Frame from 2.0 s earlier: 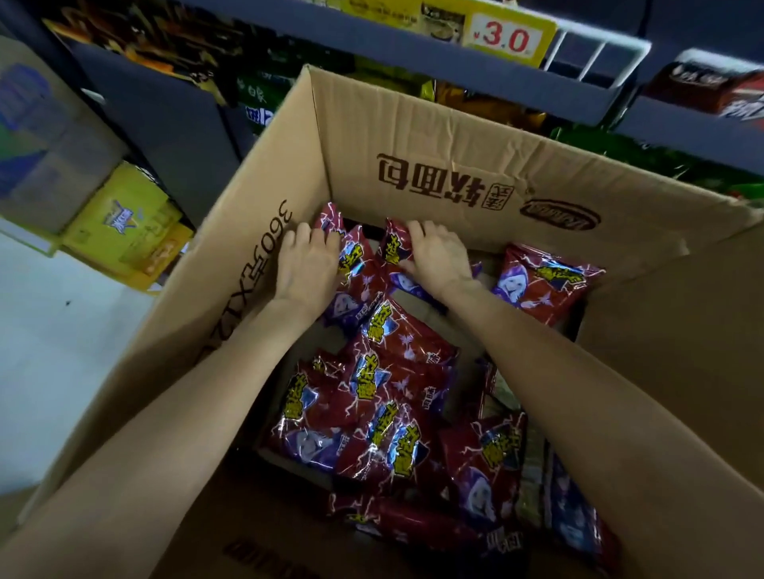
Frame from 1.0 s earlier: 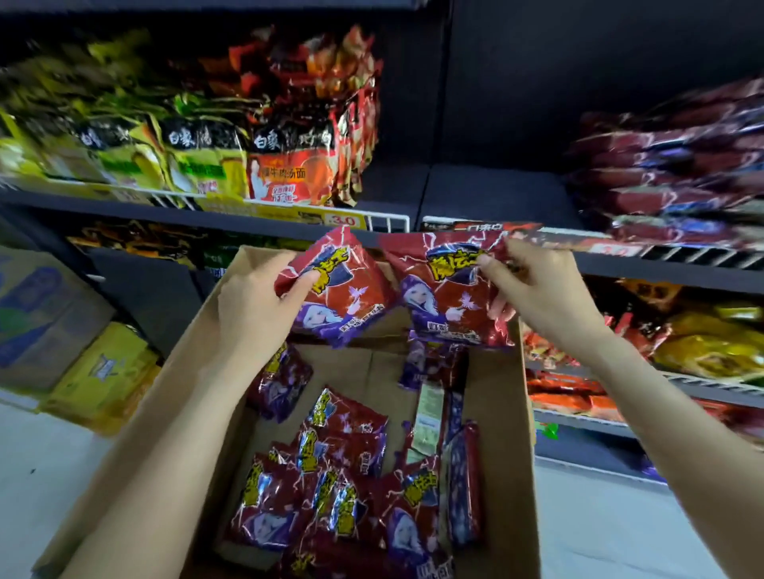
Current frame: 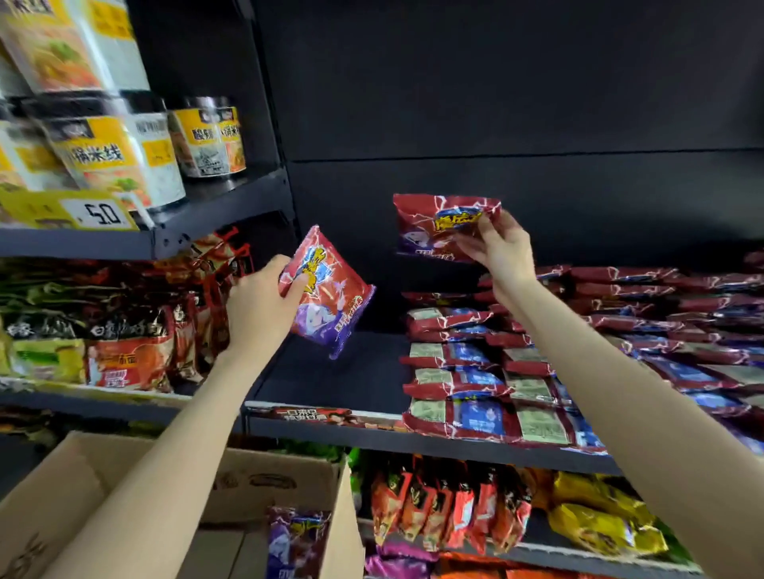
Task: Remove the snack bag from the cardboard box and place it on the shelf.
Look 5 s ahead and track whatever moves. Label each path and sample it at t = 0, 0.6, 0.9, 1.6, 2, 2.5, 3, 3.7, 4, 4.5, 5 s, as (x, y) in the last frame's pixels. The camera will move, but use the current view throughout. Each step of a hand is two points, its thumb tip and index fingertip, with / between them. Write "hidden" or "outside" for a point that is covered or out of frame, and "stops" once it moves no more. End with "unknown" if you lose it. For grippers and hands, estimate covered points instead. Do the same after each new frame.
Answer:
red and purple snack bag: (325, 290) (413, 238) (462, 261) (432, 276) (445, 276) stops
red and purple snack bag: (444, 227) (427, 295) (438, 296) (429, 294) (439, 292) stops
red and purple snack bag: outside outside outside outside outside outside outside outside outside (171, 460) (218, 377)
red and purple snack bag: (296, 543) (296, 543) (296, 543) (296, 543) (296, 543) (296, 543) (287, 554) (212, 563) (210, 547) (335, 389) (342, 388)
left hand: (303, 270)/(291, 267) (394, 229)/(388, 218) (456, 252)/(453, 242) (420, 274)/(425, 271) (266, 462)/(272, 458) (109, 569)/(121, 555) outside outside outside/(98, 565) (92, 478)/(96, 457) (163, 389)/(156, 369)
right hand: (484, 221)/(476, 212) (447, 285)/(443, 276) (459, 281)/(454, 278) (449, 280)/(453, 280) (307, 446)/(311, 444) (227, 538)/(231, 511) (282, 560)/(287, 509) (213, 544)/(223, 525) (212, 538)/(238, 524) (346, 395)/(368, 387) (371, 395)/(354, 395)

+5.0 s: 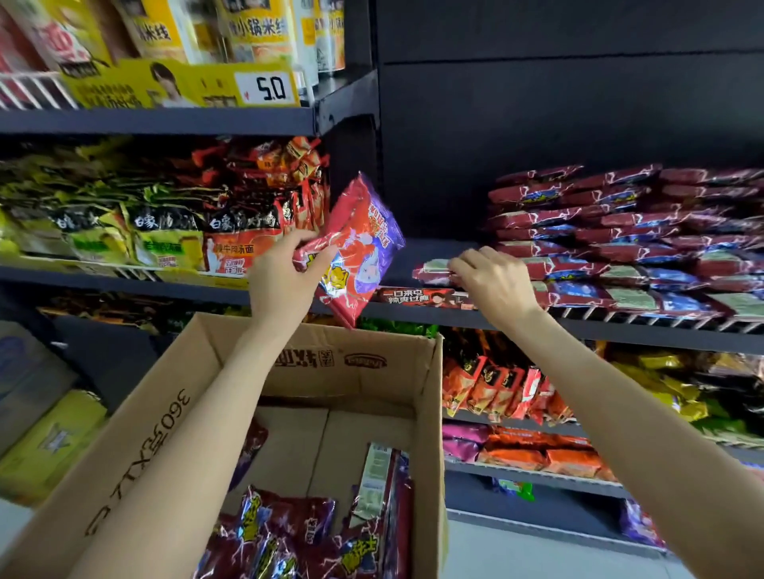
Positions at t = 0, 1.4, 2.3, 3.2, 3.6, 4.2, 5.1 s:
red and purple snack bag: (356, 248) (453, 260) stops
red and purple snack bag: (444, 272) (460, 284) stops
red and purple snack bag: (286, 516) (286, 516) (296, 513) (263, 363) (308, 297) (354, 206) (459, 209)
red and purple snack bag: (355, 555) (355, 555) outside (332, 387) (424, 290) (448, 195) (457, 239)
left hand: (331, 245)/(316, 233) (327, 352)/(328, 361) (261, 527)/(280, 481) (245, 350)/(232, 341) (301, 289)/(278, 264) (348, 208)/(332, 197) (436, 211)/(441, 203)
right hand: (478, 274)/(465, 272) (384, 364)/(392, 373) (327, 535)/(311, 518) (351, 353)/(361, 345) (470, 249)/(472, 250) (495, 149)/(492, 152) (476, 245)/(471, 229)

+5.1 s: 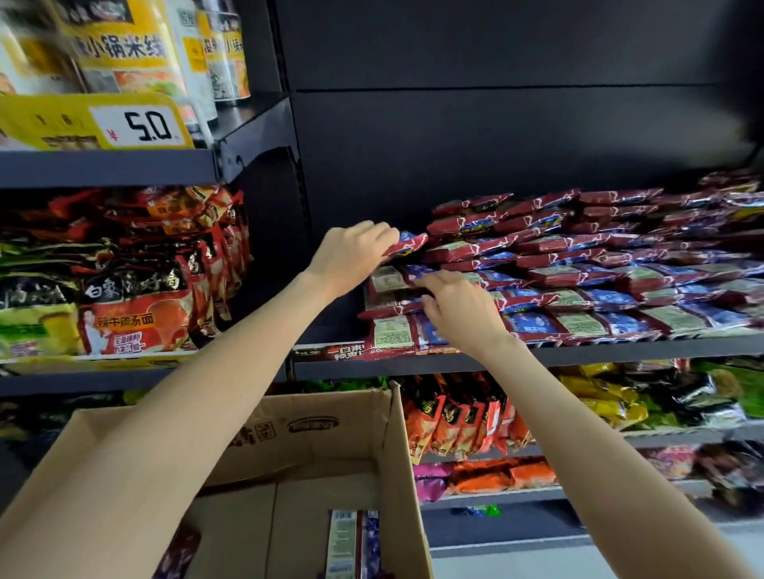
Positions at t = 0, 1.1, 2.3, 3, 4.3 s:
red and purple snack bag: (400, 247) hidden hidden hidden (394, 261)
red and purple snack bag: (179, 553) (179, 553) (164, 542) (157, 531) (287, 266)
red and purple snack bag: (353, 543) (353, 543) (237, 573) (250, 544) (406, 216)
left hand: (376, 252)/(381, 243) (204, 533)/(208, 523) outside/(141, 527) (146, 568)/(141, 496) (287, 303)/(259, 219)
right hand: (425, 288)/(416, 269) (299, 542)/(309, 510) outside/(217, 551) (251, 540)/(244, 475) (411, 219)/(386, 199)

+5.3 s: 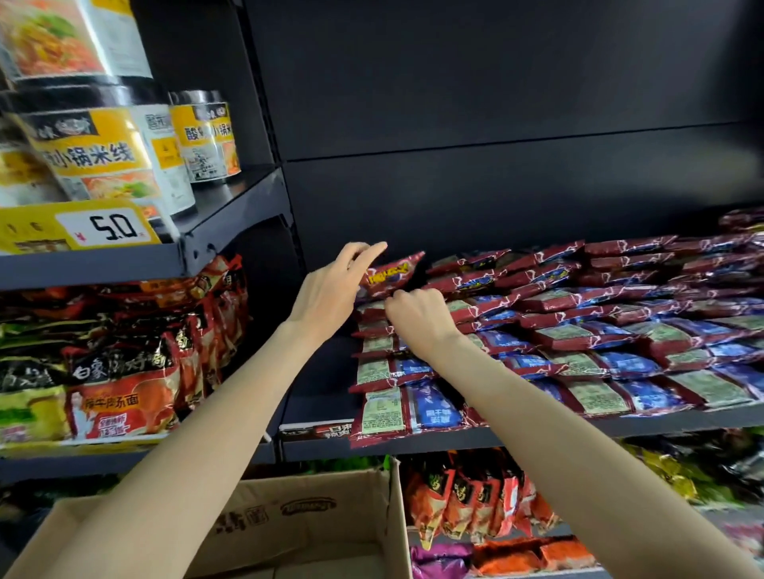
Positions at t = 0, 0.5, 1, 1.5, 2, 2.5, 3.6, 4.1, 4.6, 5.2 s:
red and purple snack bag: (388, 276) (405, 288) (372, 298) stops
red and purple snack bag: (380, 310) (397, 308) (381, 317) stops
red and purple snack bag: hidden hidden hidden outside outside outside (137, 505) (152, 477) (92, 507) (238, 368)
red and purple snack bag: outside outside outside outside outside outside (224, 539) (237, 511) (267, 364) (294, 417)
left hand: (349, 290)/(373, 241) (392, 287)/(394, 277) (292, 448)/(301, 440) outside outside outside (178, 556)/(131, 461) (188, 520)/(149, 447) (80, 546)/(41, 475) (182, 398)/(209, 358)
right hand: (405, 307)/(396, 306) (407, 315)/(411, 288) (325, 440)/(326, 431) outside outside outside outside/(212, 553) (267, 542)/(276, 462) (317, 395)/(269, 387) (320, 461)/(300, 437)

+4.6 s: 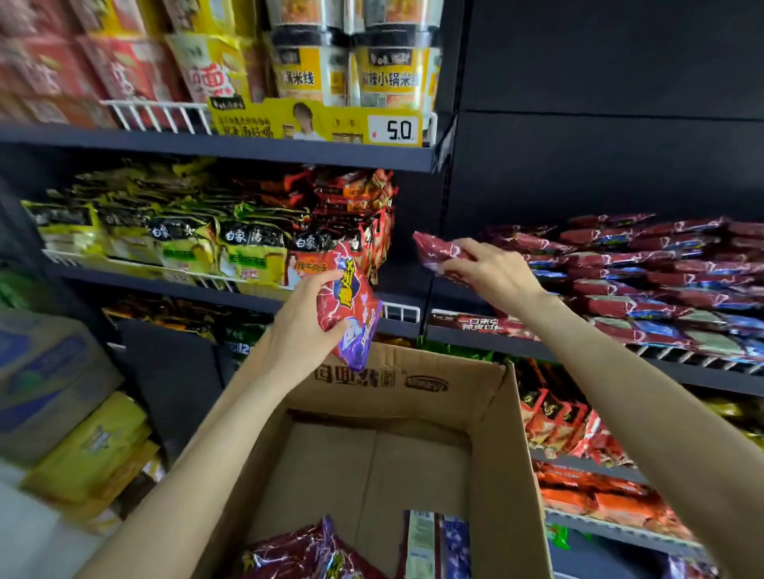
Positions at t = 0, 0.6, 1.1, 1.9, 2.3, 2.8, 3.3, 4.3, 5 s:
red and purple snack bag: (349, 304) (423, 254) (462, 282) (457, 286) stops
red and purple snack bag: (442, 257) (449, 302) (454, 308) stops
red and purple snack bag: (326, 574) (326, 574) (326, 574) (326, 574) (328, 574) (340, 535) (318, 444) (376, 278) (364, 242)
red and purple snack bag: (436, 547) (436, 547) (436, 547) (436, 547) (429, 545) (426, 522) (405, 450) (529, 224) (454, 263)
left hand: (352, 318)/(341, 270) (393, 261)/(418, 236) (457, 289)/(463, 281) (320, 482)/(321, 466) outside/(339, 527) (328, 514)/(328, 496) (300, 421)/(301, 422) (340, 248)/(334, 265) (343, 231)/(330, 242)
right hand: (479, 284)/(446, 270) (471, 330)/(454, 314) (483, 333)/(468, 314) (391, 500)/(387, 476) outside/(394, 529) (420, 538)/(418, 524) (434, 430)/(437, 426) (593, 192)/(588, 180) (464, 273)/(444, 259)

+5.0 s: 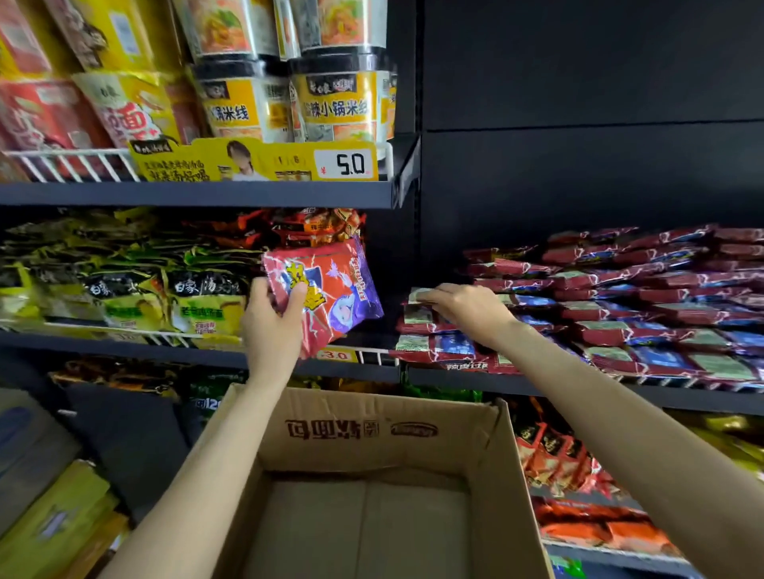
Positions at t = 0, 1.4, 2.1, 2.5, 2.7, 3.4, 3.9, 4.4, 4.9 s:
red and purple snack bag: (325, 293) (436, 286) stops
red and purple snack bag: outside outside outside outside outside outside (261, 554) (309, 459) (349, 373)
red and purple snack bag: outside outside outside outside outside (415, 573) (366, 524) (425, 496) (505, 366)
left hand: (299, 282)/(286, 294) (364, 410)/(370, 407) outside outside outside outside (260, 541)/(266, 498) (288, 447)/(275, 417) (331, 360)/(316, 341)
right hand: (444, 310)/(421, 295) (435, 396)/(437, 393) outside outside outside outside (403, 481)/(405, 469) (451, 431)/(447, 423) (558, 297)/(512, 293)

